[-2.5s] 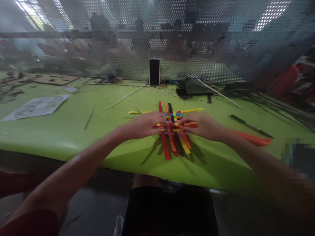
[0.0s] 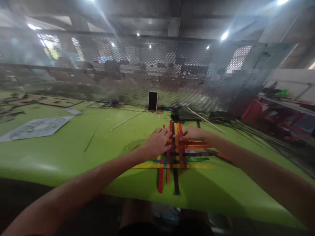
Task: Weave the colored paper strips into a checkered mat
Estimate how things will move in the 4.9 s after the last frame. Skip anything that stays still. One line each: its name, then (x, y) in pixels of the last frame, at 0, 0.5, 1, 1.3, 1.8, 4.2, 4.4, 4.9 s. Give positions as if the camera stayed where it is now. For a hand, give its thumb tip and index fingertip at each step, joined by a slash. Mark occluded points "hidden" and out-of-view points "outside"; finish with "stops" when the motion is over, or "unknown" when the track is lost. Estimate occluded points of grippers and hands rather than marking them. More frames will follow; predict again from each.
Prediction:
woven mat of colored paper strips: (172, 149) (172, 156) (171, 157) stops
left hand: (173, 146)/(171, 136) (171, 150)/(170, 141) (171, 151)/(169, 142) (170, 145)/(170, 142) (172, 146)/(170, 144) (173, 149)/(172, 150) stops
right hand: (178, 141)/(184, 142) (177, 148)/(176, 142) (177, 147)/(175, 143) (179, 142)/(176, 143) (177, 145)/(176, 147) unknown

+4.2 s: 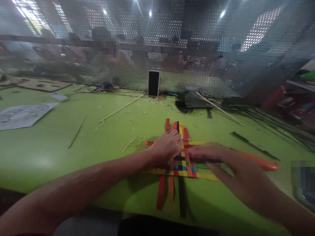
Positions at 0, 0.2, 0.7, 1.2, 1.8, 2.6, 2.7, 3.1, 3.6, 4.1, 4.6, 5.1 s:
left hand: (179, 145)/(177, 146) (178, 145)/(177, 145) (178, 146)/(176, 146) (178, 146)/(175, 146) (169, 141)/(174, 141) (166, 143)/(169, 139) (166, 144)/(169, 138) (169, 147)/(171, 133) (168, 149)/(174, 134) (168, 147)/(173, 141) (166, 146)/(166, 128) (165, 132)/(164, 116)

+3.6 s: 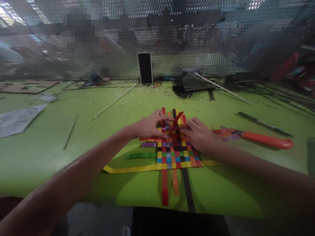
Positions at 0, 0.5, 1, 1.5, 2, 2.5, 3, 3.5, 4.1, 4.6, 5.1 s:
left hand: (169, 138)/(174, 121) (168, 136)/(173, 128) (167, 135)/(165, 115) (163, 120)/(161, 102) (166, 129)/(166, 124) (160, 128)/(166, 133) (165, 135)/(170, 135) (160, 137)/(168, 138) (156, 136)/(165, 137) (157, 136)/(166, 133) (159, 133)/(163, 134)
right hand: (187, 132)/(179, 130) (187, 133)/(179, 131) (186, 133)/(178, 128) (187, 133)/(177, 127) (187, 133)/(176, 128) (186, 133)/(177, 130) (187, 132)/(179, 129) (188, 132)/(176, 127) (187, 133)/(177, 127) (186, 132)/(176, 126) (174, 132)/(168, 135)

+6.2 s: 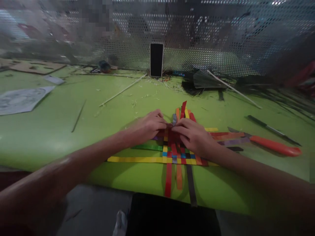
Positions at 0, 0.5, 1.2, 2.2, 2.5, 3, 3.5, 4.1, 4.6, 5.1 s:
woven mat of colored paper strips: (183, 142) (181, 141) (180, 137) (180, 139) (180, 138) (179, 144) (166, 144) (173, 151) stops
right hand: (178, 132)/(170, 132) (176, 134)/(168, 135) (174, 131)/(169, 134) (175, 134)/(171, 138) (175, 134)/(172, 137) (177, 134)/(175, 135) (180, 126)/(184, 126) (180, 133)/(183, 133) (185, 132)/(195, 135) (191, 137)/(199, 136)

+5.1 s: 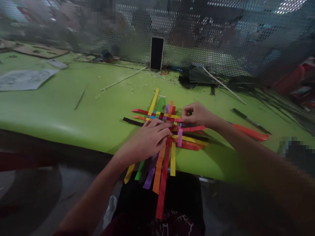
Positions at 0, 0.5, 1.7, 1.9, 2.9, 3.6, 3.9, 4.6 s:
left hand: (166, 137)/(170, 137) (166, 137)/(170, 137) (166, 137)/(170, 137) (166, 137)/(170, 137) (167, 137)/(170, 137) (166, 137)/(170, 137) (167, 137)/(171, 136) (164, 117)/(168, 118)
right hand: (180, 120)/(187, 120) (178, 114)/(173, 115) (175, 119)/(177, 121) (175, 119)/(176, 121) (177, 121)/(175, 121) (175, 122)/(176, 124) (174, 122)/(173, 123) (175, 120)/(173, 123)

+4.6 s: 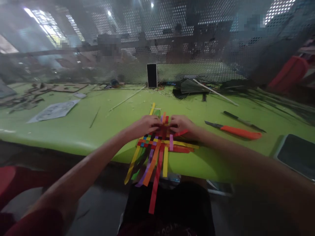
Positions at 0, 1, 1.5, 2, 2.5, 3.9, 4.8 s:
left hand: (158, 126)/(163, 127) (153, 127)/(156, 129) (154, 127)/(155, 128) (154, 127)/(155, 129) (154, 126)/(157, 129) (154, 127)/(160, 129) (153, 126)/(155, 130)

